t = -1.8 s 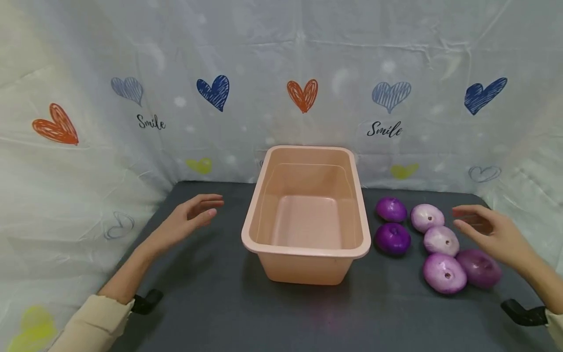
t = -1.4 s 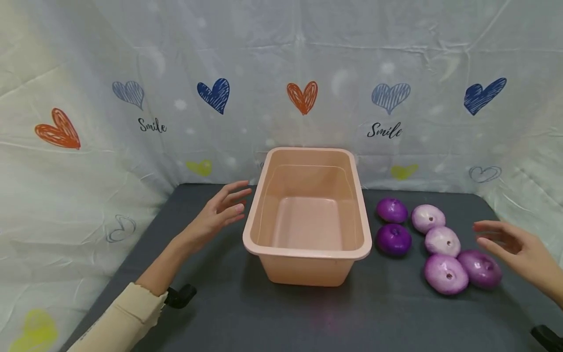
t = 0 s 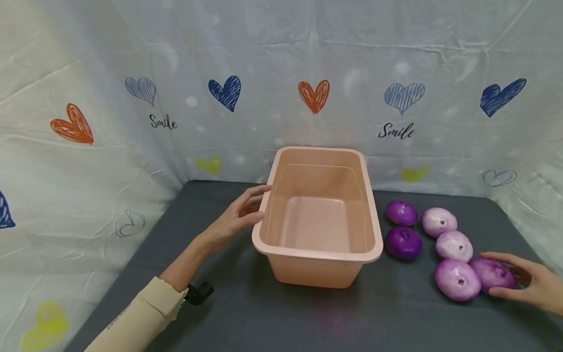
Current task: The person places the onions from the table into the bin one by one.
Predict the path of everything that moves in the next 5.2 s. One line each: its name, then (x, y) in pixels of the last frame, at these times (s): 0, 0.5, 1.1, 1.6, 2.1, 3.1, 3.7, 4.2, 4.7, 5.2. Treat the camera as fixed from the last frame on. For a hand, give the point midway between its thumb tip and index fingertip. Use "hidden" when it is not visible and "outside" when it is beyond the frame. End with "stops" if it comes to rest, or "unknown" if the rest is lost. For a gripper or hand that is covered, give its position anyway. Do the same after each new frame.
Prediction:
purple and pale onion: (493, 276) (500, 245) (445, 209) (408, 186) (374, 181) (295, 248) stops
right hand: (461, 267) (472, 236) (424, 203) (388, 183) (356, 178) (350, 181) (390, 190) (413, 199) (435, 216) (442, 243)

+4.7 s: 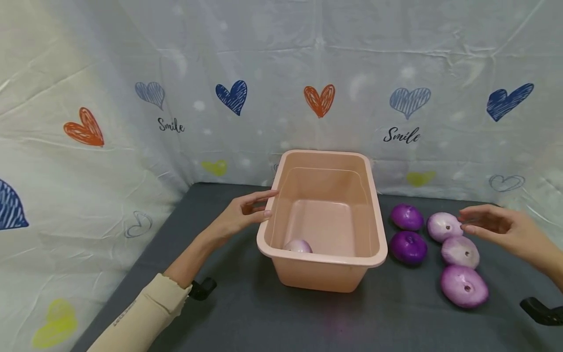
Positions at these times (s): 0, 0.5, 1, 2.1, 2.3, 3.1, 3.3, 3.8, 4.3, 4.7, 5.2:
large pink-purple onion: (464, 286) (464, 286) (464, 286) (461, 285) (461, 286) (455, 249) (450, 235) (433, 214) (411, 197) (389, 186) (366, 181)
right hand: (440, 220) (447, 247) (447, 269) (437, 278) (436, 279) (433, 243) (428, 229) (415, 210) (392, 193) (372, 183) (349, 179)

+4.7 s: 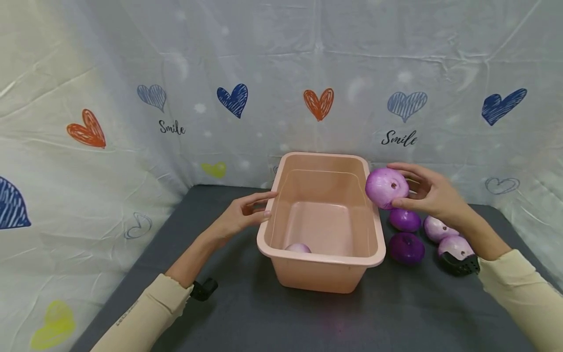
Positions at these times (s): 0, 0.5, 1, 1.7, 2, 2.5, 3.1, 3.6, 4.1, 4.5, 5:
large pink-purple onion: (387, 188) (364, 183) (328, 252) stops
white and purple onion: (455, 249) (455, 249) (455, 249) (455, 249) (455, 249) (455, 249) (459, 254) (457, 253) (451, 251) (451, 251) (455, 237)
right hand: (370, 184) (348, 180) (352, 186) (400, 198) (421, 209) (439, 226) (435, 245) (432, 245) (426, 245) (425, 244) (430, 231)

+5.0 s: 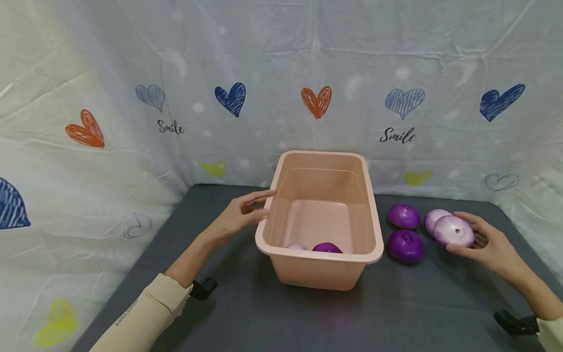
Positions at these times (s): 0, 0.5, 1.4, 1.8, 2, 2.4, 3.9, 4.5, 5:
white and purple onion: (453, 234) (447, 214) (403, 185) (383, 182) (376, 182) (366, 180) (334, 231) stops
right hand: (428, 228) (424, 209) (381, 182) (363, 179) (356, 179) (345, 179) (391, 207) (391, 233) (385, 238)

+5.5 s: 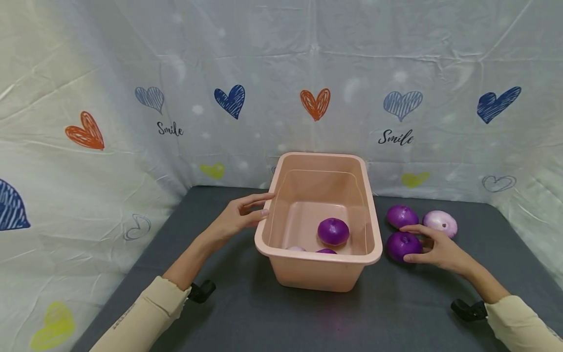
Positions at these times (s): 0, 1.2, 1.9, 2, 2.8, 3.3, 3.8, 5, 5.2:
dark purple onion: (405, 247) (427, 207) (415, 182) (407, 181) (361, 173) (342, 240) stops
right hand: (381, 241) (408, 202) (396, 179) (389, 177) (343, 173) (339, 175) (367, 183) (423, 206) (426, 210)

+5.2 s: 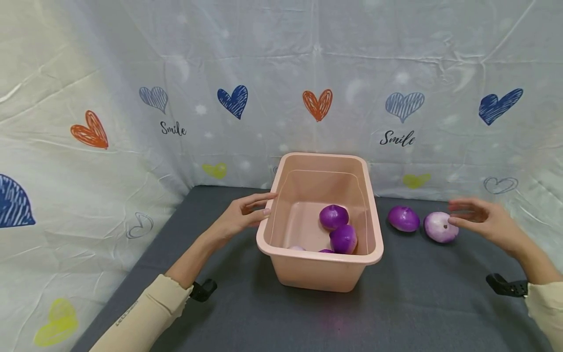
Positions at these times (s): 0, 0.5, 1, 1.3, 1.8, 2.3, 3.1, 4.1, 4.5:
pale lilac onion: (442, 227) (442, 227) (442, 227) (438, 226) (441, 226) (447, 223) (436, 208) (394, 180) (376, 178)
right hand: (427, 211) (428, 215) (419, 217) (416, 219) (418, 219) (424, 215) (415, 200) (375, 174) (358, 172)

